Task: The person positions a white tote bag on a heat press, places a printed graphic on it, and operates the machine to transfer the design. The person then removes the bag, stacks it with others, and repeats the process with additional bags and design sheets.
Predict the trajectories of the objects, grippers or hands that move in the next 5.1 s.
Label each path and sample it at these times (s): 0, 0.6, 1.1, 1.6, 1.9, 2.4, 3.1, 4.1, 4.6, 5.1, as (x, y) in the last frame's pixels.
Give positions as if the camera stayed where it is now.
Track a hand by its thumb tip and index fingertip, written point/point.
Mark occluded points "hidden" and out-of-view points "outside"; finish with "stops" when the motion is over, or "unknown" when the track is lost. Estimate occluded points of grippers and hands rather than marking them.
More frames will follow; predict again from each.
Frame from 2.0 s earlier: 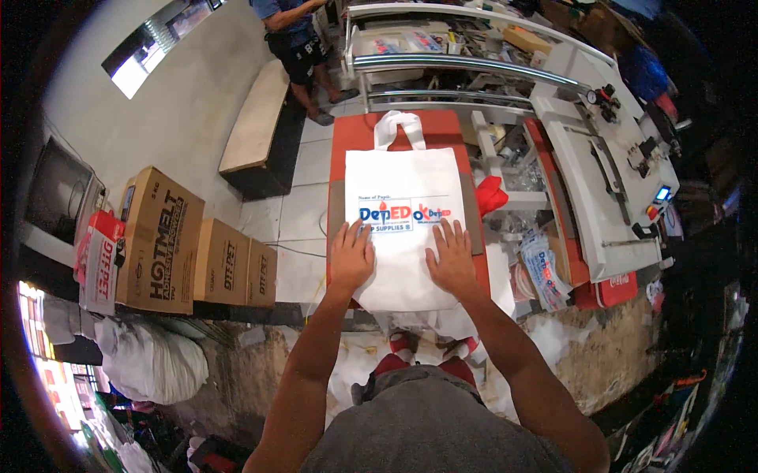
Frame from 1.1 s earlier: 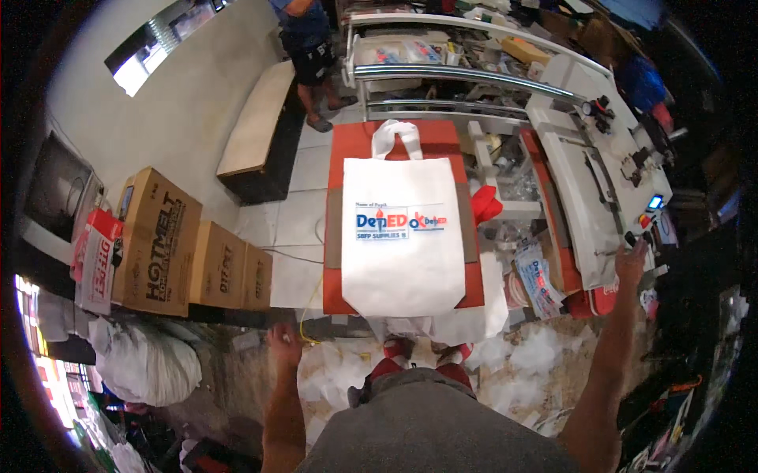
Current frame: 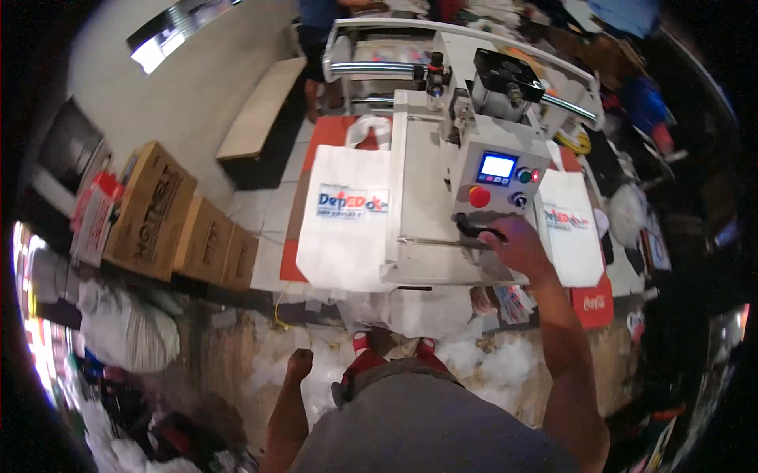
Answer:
white heat press head with control panel: (468, 177) (368, 178) (349, 158) stops
DepEd logo transfer film: (567, 219) (567, 219) (567, 219) (567, 219) (567, 219) (559, 221) (464, 168) hidden hidden hidden
left hand: (310, 355)/(309, 354) (375, 436)/(373, 435) (398, 456)/(394, 457) (405, 391)/(402, 391) (526, 274)/(526, 269) (582, 239)/(580, 229) (469, 204)/(460, 196) (426, 418)/(426, 419) (431, 415)/(432, 414) (432, 415)/(430, 417)
right hand: (479, 239)/(490, 236) (370, 226)/(362, 211) (434, 273)/(429, 254) (588, 271)/(586, 265) (593, 239)/(597, 231) (580, 239)/(587, 227) (582, 239)/(587, 227) (530, 198)/(532, 187) stops

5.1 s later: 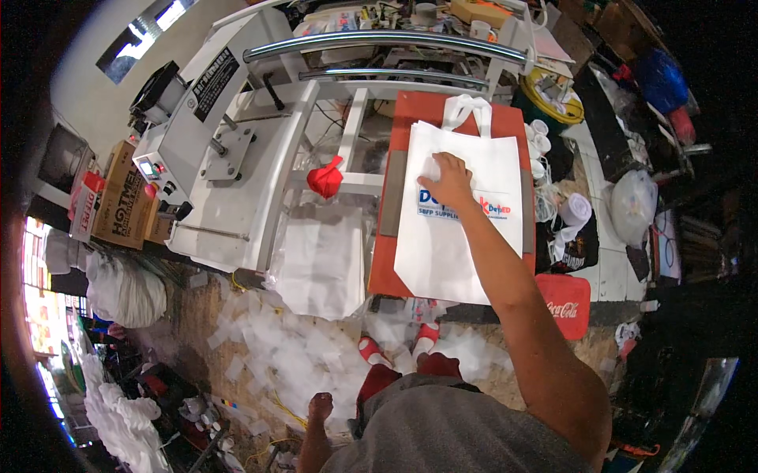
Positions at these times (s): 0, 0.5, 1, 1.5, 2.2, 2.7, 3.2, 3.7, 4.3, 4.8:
white tote bag: (320, 266) (320, 266) (326, 271) (335, 270) (306, 321) (473, 185) (456, 210) (455, 211) (459, 219) (459, 219)
left hand: (329, 394)/(330, 395) (331, 402)/(332, 404) (337, 435)/(334, 431) (323, 431)/(322, 430) (211, 295)/(195, 248) (395, 158)/(393, 140) (404, 216)/(404, 194) (428, 204)/(426, 178) (340, 328)/(335, 316) (319, 436)/(319, 433)
right hand: (422, 179)/(436, 155) (396, 204)/(406, 188) (351, 280)/(370, 275) (361, 276)/(372, 273) (384, 274)/(386, 247) (549, 194)/(546, 170) (510, 238)/(510, 223) (484, 210)/(496, 184) (461, 340)/(458, 337) (433, 301)/(447, 290)

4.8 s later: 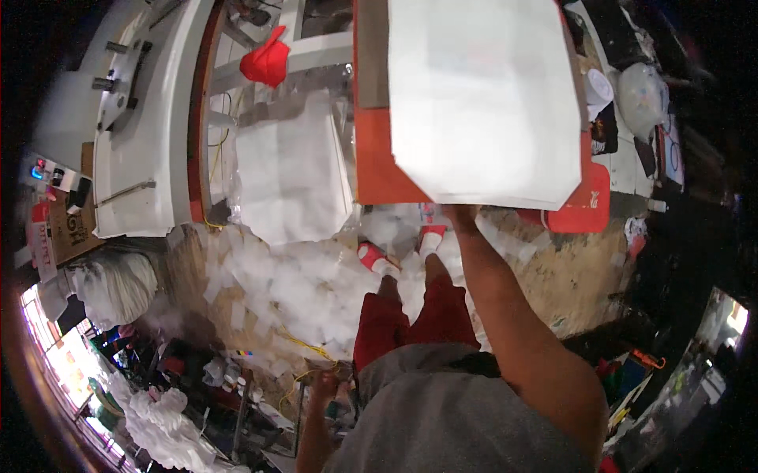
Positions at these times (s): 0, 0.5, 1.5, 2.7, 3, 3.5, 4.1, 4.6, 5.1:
white heat press head with control panel: (118, 112) (118, 112) (118, 112) (118, 112) (118, 112) (118, 112) (118, 112) (118, 112) (103, 97)
DepEd logo transfer film: hidden hidden (468, 252) (481, 57) (484, 55) stops
left hand: (339, 376)/(338, 371) (320, 359)/(318, 355) (434, 274)/(422, 243) (403, 150)/(389, 107) (426, 97)/(417, 67) (426, 100)/(417, 66) (413, 105)/(393, 65) (336, 341)/(333, 334) (390, 360)/(393, 356)
right hand: (440, 192)/(455, 177) (441, 189)/(458, 177) (528, 230)/(526, 222) (526, 168)/(541, 127) (526, 107)/(534, 78) (518, 105)/(526, 76) (529, 98)/(540, 71) (131, 187)/(125, 171) (99, 175)/(87, 162)

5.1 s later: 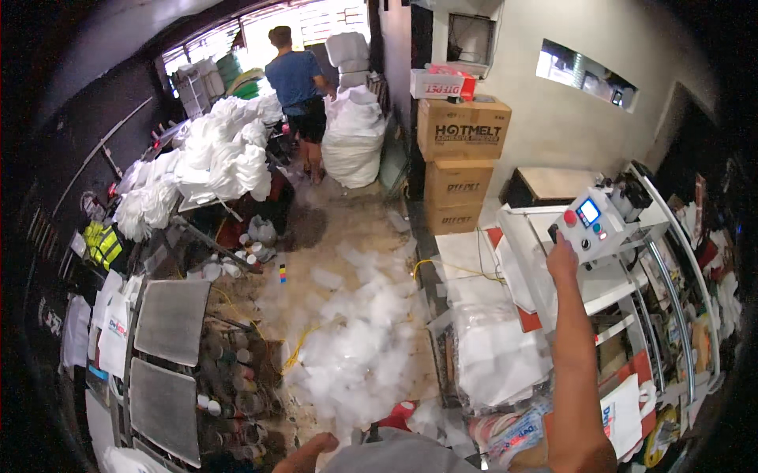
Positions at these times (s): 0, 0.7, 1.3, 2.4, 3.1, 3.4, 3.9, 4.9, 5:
white heat press head with control panel: (586, 242) (622, 351) (630, 390) (623, 370) stops
stack of printed white tote bags: hidden (538, 256) (538, 256) (538, 256) (538, 256) (538, 256) (536, 254) (304, 434) (305, 433)
DepEd logo transfer film: hidden (559, 258) (559, 258) (553, 228) (516, 196) (503, 176) hidden hidden hidden
left hand: (336, 443)/(336, 444) (365, 371)/(365, 372) (406, 364)/(405, 362) (541, 262)/(546, 257) (501, 178)/(494, 183) (501, 211)/(500, 209) (506, 241)/(505, 238) (330, 453)/(323, 446) (329, 463)/(321, 457)
right hand: (555, 249)/(560, 234) (596, 349)/(598, 357) (604, 392)/(603, 401) (550, 280)/(566, 295) (545, 285)/(556, 305) (545, 290)/(557, 308) (550, 321)/(548, 328) (468, 393)/(473, 392) (451, 390)/(454, 389)

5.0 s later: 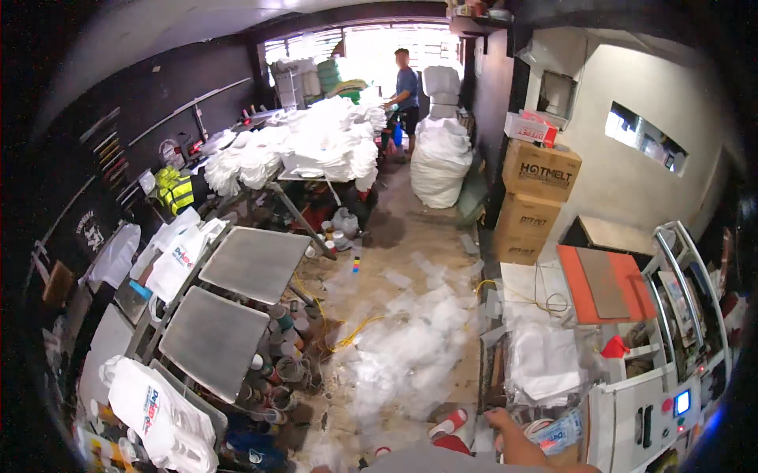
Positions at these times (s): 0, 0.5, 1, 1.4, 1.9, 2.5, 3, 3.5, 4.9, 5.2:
stack of printed white tote bags: (323, 430) (330, 428) (338, 425) (335, 465) (331, 447) (336, 451) (334, 450) (338, 451) (345, 452) (345, 452)
left hand: (339, 465)/(332, 457) outside/(317, 470) (321, 464)/(314, 458) outside outside outside/(320, 472) outside outside outside outside/(322, 471)
right hand: (485, 417)/(487, 417) (476, 442)/(482, 445) (477, 452)/(480, 454) (480, 454)/(483, 458) (478, 447)/(481, 451) (478, 450)/(482, 451) (475, 448)/(477, 456) (474, 451)/(475, 453) (474, 454)/(478, 459) (472, 457)/(475, 461)

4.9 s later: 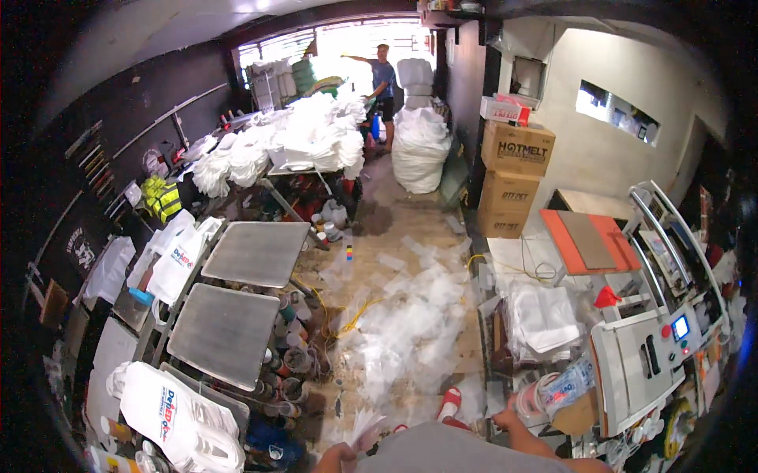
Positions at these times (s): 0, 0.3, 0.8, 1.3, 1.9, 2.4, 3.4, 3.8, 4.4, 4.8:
right hand: (493, 418)/(496, 422) (491, 421)/(495, 425) (489, 420)/(493, 423) (490, 420)/(493, 423) (487, 422)/(490, 421) (488, 420)/(492, 422) outside outside/(484, 472) outside/(467, 466) outside/(466, 472)

